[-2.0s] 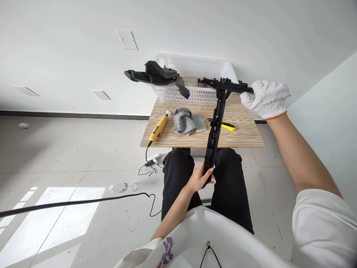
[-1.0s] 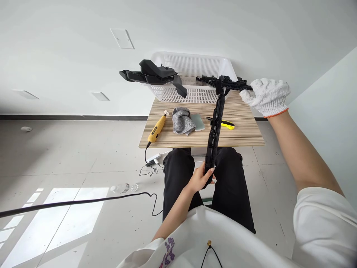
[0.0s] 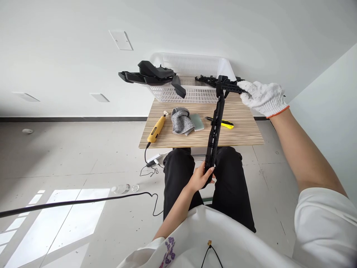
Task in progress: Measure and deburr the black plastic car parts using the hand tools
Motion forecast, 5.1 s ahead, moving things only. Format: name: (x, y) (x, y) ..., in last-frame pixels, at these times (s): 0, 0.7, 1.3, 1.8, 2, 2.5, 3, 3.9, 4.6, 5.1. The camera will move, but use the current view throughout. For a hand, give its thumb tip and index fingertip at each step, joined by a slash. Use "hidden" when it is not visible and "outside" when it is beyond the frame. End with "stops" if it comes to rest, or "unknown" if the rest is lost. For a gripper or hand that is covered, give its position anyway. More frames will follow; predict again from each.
black caliper: (243, 89) (245, 92) (238, 109) (235, 112) (234, 113) (234, 115) (234, 116) (234, 117) (232, 129) (230, 135)
right hand: (245, 92)/(241, 82) (241, 95)/(250, 92) (239, 114)/(241, 99) (237, 116)/(237, 103) (236, 117)/(234, 104) (237, 118)/(236, 108) (236, 118)/(236, 109) (231, 121)/(237, 108) (233, 133)/(233, 120) (231, 138)/(227, 126)

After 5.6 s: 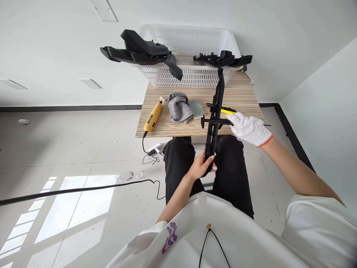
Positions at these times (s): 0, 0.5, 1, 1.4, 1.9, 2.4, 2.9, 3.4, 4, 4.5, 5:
long black plastic car bracket: (215, 116) (215, 116) (215, 116) (215, 116) (215, 117) (214, 116) (210, 117) (207, 110) (204, 106) stops
black caliper: (229, 122) (233, 123) (233, 123) (233, 123) (233, 125) (232, 124) (236, 123) (236, 125) (224, 132) stops
left hand: (214, 156)/(212, 156) (215, 155)/(212, 156) (215, 155)/(212, 156) (214, 155)/(212, 156) (214, 155)/(212, 156) (214, 155)/(212, 156) (211, 159)/(210, 156) (209, 150)/(213, 146) (203, 148)/(214, 144) stops
right hand: (234, 124)/(228, 115) (238, 126)/(238, 116) (236, 127)/(235, 116) (235, 127)/(235, 117) (235, 128)/(239, 128) (234, 126)/(238, 126) (231, 124)/(244, 124) (233, 128)/(243, 125) (222, 133)/(229, 132) stops

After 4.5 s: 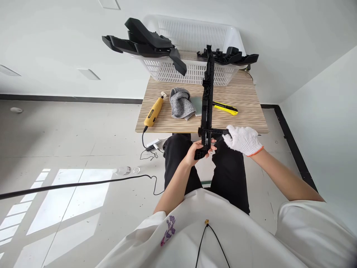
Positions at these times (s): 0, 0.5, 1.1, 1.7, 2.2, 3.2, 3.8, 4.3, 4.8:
long black plastic car bracket: (207, 103) (206, 102) (207, 102) (205, 101) (206, 101) (208, 103) (205, 90) (204, 76) (202, 81)
black caliper: (225, 132) (224, 133) (224, 136) (224, 136) (232, 128) (239, 100) stops
left hand: (204, 146)/(215, 142) (203, 145)/(214, 141) (200, 142)/(213, 143) (198, 136)/(213, 146) (200, 139)/(213, 148) (210, 141)/(216, 141) (213, 96)/(212, 103) (208, 90)/(204, 97) (201, 95)/(203, 95)
right hand: (226, 133)/(231, 132) (226, 132)/(231, 132) (225, 136)/(230, 137) (225, 136)/(232, 136) (231, 129)/(236, 129) (219, 116)/(219, 113) (211, 115)/(208, 109) (225, 111)/(222, 103) (221, 116)/(225, 114)

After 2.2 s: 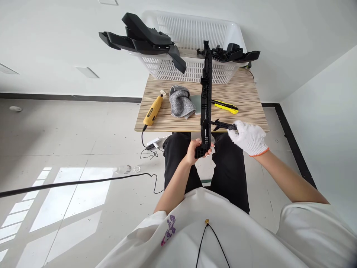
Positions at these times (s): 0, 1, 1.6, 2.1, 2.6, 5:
long black plastic car bracket: (206, 100) (208, 101) (205, 88) (204, 74) (202, 78) (208, 86)
black caliper: (233, 127) (239, 97) stops
yellow and black utility knife: (224, 106) (224, 106) (224, 106) (221, 104) (224, 111) (230, 98)
left hand: (200, 138)/(213, 147) (210, 140)/(216, 141) (213, 94)/(212, 101) (208, 88)/(204, 95) (201, 93)/(203, 93) (198, 89)/(210, 95)
right hand: (231, 128)/(236, 128) (220, 115)/(219, 112) (211, 114)/(208, 108) (225, 109)/(223, 102) (221, 115)/(225, 112) (223, 105)/(223, 102)

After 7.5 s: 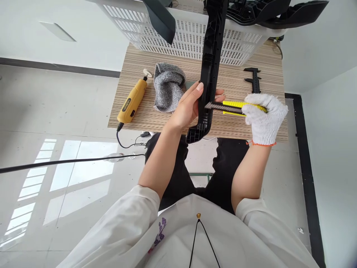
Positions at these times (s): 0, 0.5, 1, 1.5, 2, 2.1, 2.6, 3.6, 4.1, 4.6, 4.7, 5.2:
long black plastic car bracket: (212, 57) (208, 58) (209, 85) (207, 86) (209, 87) (208, 87) (208, 87) (212, 103) (210, 104) (207, 104) (206, 105) (209, 106)
yellow and black utility knife: (237, 108) (247, 99) (244, 99) (232, 111) (233, 111) (237, 101) (239, 96) (251, 94) (246, 97) (241, 100) (240, 101) hidden
left hand: (202, 83)/(213, 90) (202, 82)/(209, 88) (214, 90)/(212, 87) (205, 83)/(214, 85) (205, 84)/(215, 86) (205, 85)/(216, 87) (205, 85)/(214, 88) (221, 93)/(220, 90) (204, 81)/(216, 91) (194, 75)/(210, 95) (193, 76)/(209, 96) (198, 79)/(213, 95)
right hand: (241, 102)/(245, 98) (258, 96)/(258, 95) (256, 98)/(256, 95) (237, 106)/(243, 101) (239, 102)/(244, 100) (240, 102)/(246, 99) (247, 95)/(250, 93) (255, 99)/(261, 92) unknown

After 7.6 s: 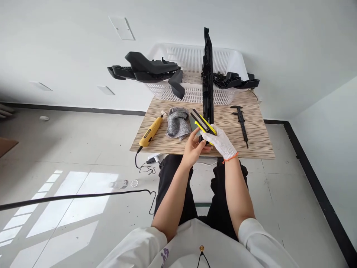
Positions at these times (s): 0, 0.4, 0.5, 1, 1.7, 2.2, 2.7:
long black plastic car bracket: (208, 89) (205, 92) (204, 93) (205, 96) stops
yellow and black utility knife: (205, 125) (223, 130) (227, 140) (223, 151) (223, 151) (232, 141) hidden
left hand: (207, 139)/(202, 128) (210, 148)/(207, 136) (210, 149)/(207, 137) (211, 150)/(207, 140) (212, 151)/(208, 140) (211, 151)/(208, 141) (211, 151)/(207, 143)
right hand: (201, 134)/(202, 133) (217, 140)/(219, 132) (222, 148)/(224, 139) (225, 154)/(227, 149) (224, 154)/(226, 149) (233, 147)/(237, 139) unknown

